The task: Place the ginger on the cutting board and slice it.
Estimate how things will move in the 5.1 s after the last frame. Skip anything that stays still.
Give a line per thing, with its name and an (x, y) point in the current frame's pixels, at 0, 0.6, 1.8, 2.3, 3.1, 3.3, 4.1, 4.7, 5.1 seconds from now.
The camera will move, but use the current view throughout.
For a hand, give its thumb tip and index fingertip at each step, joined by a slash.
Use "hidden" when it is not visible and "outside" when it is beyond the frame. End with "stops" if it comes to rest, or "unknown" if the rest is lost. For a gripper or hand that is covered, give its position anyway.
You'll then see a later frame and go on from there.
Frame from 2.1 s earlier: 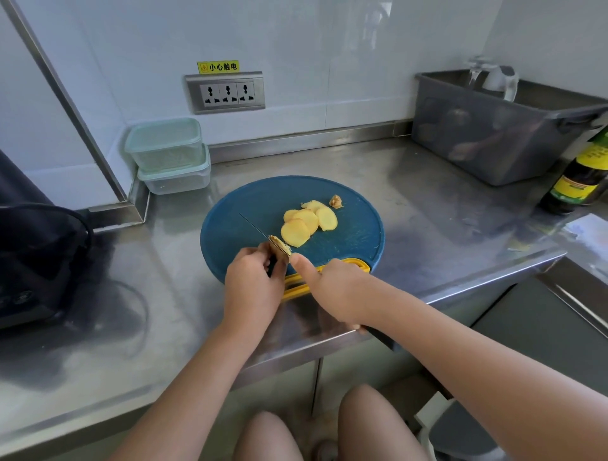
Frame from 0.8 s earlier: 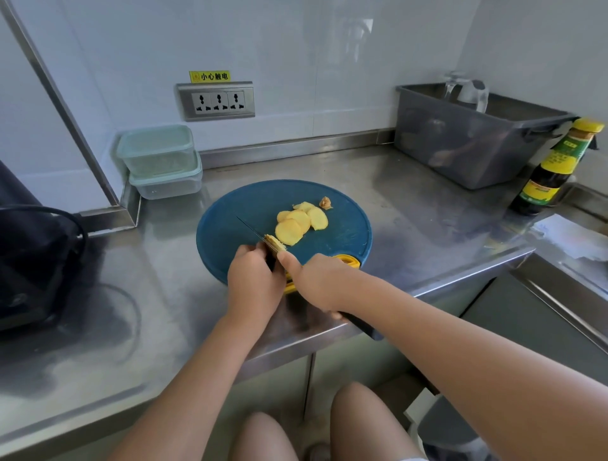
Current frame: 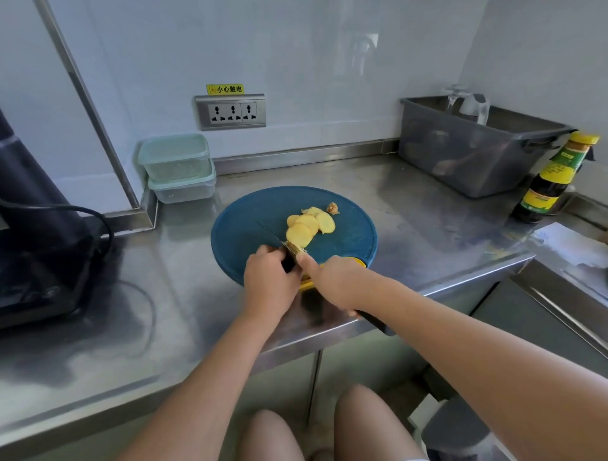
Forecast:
black kitchen knife: (296, 262) (294, 258) (311, 201) (298, 249) (291, 241) (291, 242) (294, 246) (293, 244) (289, 240)
large ginger chunk: (290, 251) (273, 251) stops
left hand: (299, 256)/(291, 261) (284, 257)/(274, 250) (282, 255)/(270, 234) (278, 247)/(263, 241) (275, 246)/(260, 247) (277, 246)/(260, 249) (279, 246)/(265, 262) stops
right hand: (323, 253)/(316, 241) (286, 241)/(321, 278) (301, 178)/(329, 213) (291, 235)/(326, 271) (288, 229)/(323, 263) (289, 230)/(325, 266) (289, 234)/(328, 267) (287, 233)/(326, 263) (287, 229)/(331, 257)

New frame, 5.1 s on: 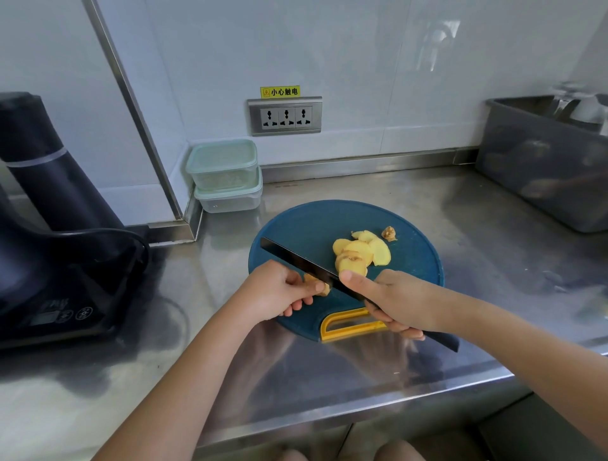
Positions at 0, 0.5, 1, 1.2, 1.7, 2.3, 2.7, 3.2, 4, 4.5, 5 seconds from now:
black kitchen knife: (339, 285) (332, 278) (334, 280) (334, 281) (333, 286) (327, 283) (319, 279) (323, 280) (310, 277) (358, 271) (393, 238)
large ginger chunk: (317, 284) (317, 284) (318, 284) (317, 284) (314, 285) (314, 282) (310, 283) (310, 283) (310, 283) (305, 286) (307, 279)
left hand: (324, 279)/(310, 301) (324, 278)/(310, 300) (324, 279)/(309, 300) (324, 280)/(310, 300) (321, 279)/(313, 301) (320, 278)/(316, 295) (273, 175)/(268, 202) (306, 215)/(291, 248) (302, 225)/(296, 249) (318, 292)/(292, 272) (319, 291)/(303, 262)
right hand: (337, 272)/(390, 313) (330, 265)/(385, 302) (331, 265)/(379, 302) (328, 266)/(377, 303) (323, 266)/(371, 305) (311, 272)/(350, 319) (313, 267)/(352, 318) (316, 273)/(354, 315) (306, 271)/(349, 312) (347, 237)/(381, 280) (391, 208)/(422, 254)

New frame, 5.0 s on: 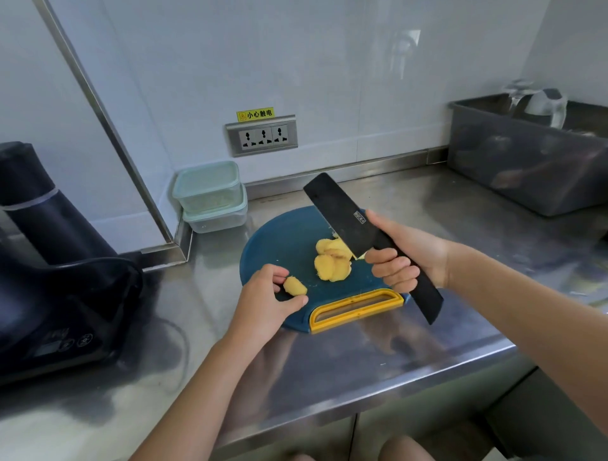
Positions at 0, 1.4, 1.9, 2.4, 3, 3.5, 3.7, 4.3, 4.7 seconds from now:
black kitchen knife: (366, 240) (318, 290) (322, 286) (321, 284) (320, 285) (320, 284) (320, 284) (313, 285) (309, 288)
left hand: (306, 296)/(289, 271) (300, 286)/(290, 283) (301, 282)/(281, 286) (300, 283)/(276, 286) (300, 281)/(278, 289) (303, 281)/(295, 296) stops
right hand: (361, 213)/(393, 252) (306, 273)/(346, 310) (309, 264)/(350, 302) (311, 262)/(351, 300) (310, 262)/(351, 300) (310, 264)/(351, 301) (309, 262)/(351, 299) (302, 262)/(341, 298) (293, 266)/(330, 299)

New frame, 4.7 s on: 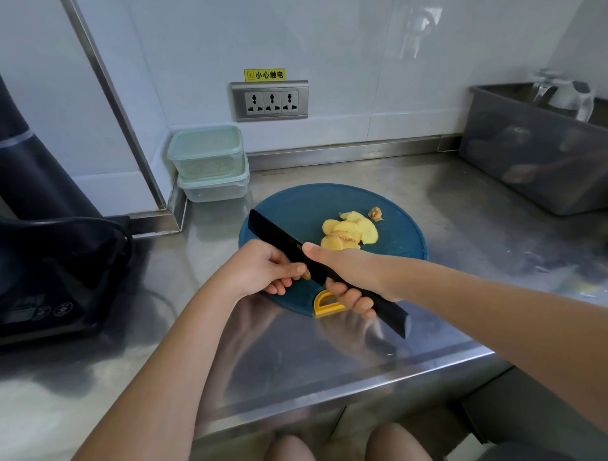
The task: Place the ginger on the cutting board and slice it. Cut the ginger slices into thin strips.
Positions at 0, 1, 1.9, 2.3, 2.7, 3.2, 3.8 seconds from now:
black kitchen knife: (317, 269) (318, 265) (397, 210) (402, 210) (386, 211) (401, 207) (397, 210)
large ginger chunk: (303, 273) (297, 272) (312, 258) (313, 262) (311, 261) (333, 244) hidden
left hand: (306, 264)/(299, 275) (297, 276)/(291, 279) (318, 268)/(296, 255) (317, 275)/(311, 251) (315, 276)/(312, 257) (338, 261)/(339, 239) (370, 256)/(362, 204)
right hand: (301, 244)/(340, 283) (303, 237)/(337, 279) (391, 212)/(430, 250) (402, 213)/(429, 247) (395, 217)/(414, 254) (410, 204)/(423, 245) (406, 207)/(419, 247)

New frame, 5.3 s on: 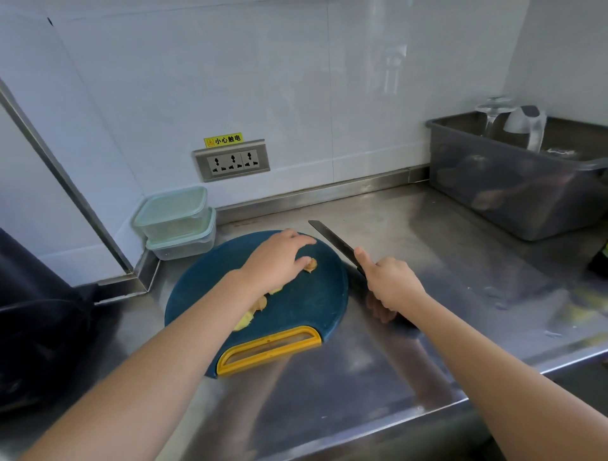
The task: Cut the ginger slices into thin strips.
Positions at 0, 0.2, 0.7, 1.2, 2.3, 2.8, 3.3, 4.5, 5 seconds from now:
black kitchen knife: (351, 254) (350, 253) (354, 259) (338, 298) (350, 311) (343, 311) stops
small brown ginger knob: (311, 264) (315, 259) (323, 282) (315, 287) (316, 306) (313, 307) (308, 309) (316, 313) (313, 313)
left hand: (311, 255)/(315, 236) (316, 262)/(322, 255) (320, 273)/(320, 269) (320, 285)/(313, 284) (327, 300)/(319, 301) stops
right hand: (358, 247)/(370, 292) (355, 246)/(369, 291) (346, 244)/(367, 285) (330, 281)/(355, 322) (343, 291)/(374, 338) (335, 289)/(364, 338) (327, 289)/(353, 338) (324, 286)/(346, 330) (322, 281)/(341, 318)

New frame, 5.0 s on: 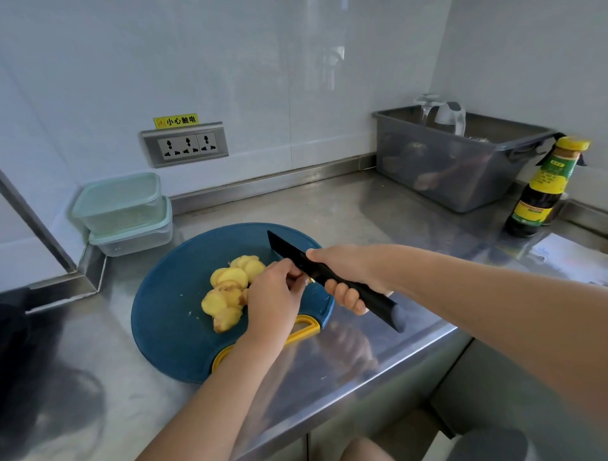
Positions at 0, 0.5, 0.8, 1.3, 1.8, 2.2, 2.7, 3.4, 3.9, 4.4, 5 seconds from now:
black kitchen knife: (327, 277) (321, 278) (316, 280) (329, 277) (325, 273) (324, 277) (318, 278) (313, 281) (320, 276) (324, 272) (321, 278)
right hand: (305, 254)/(331, 283) (302, 254)/(326, 285) (297, 258)/(321, 291) (323, 254)/(340, 290) (311, 249)/(339, 286) (309, 255)/(338, 292) (299, 256)/(329, 293) (296, 259)/(320, 295) (311, 254)/(332, 290) (310, 248)/(337, 285) (306, 254)/(335, 292)

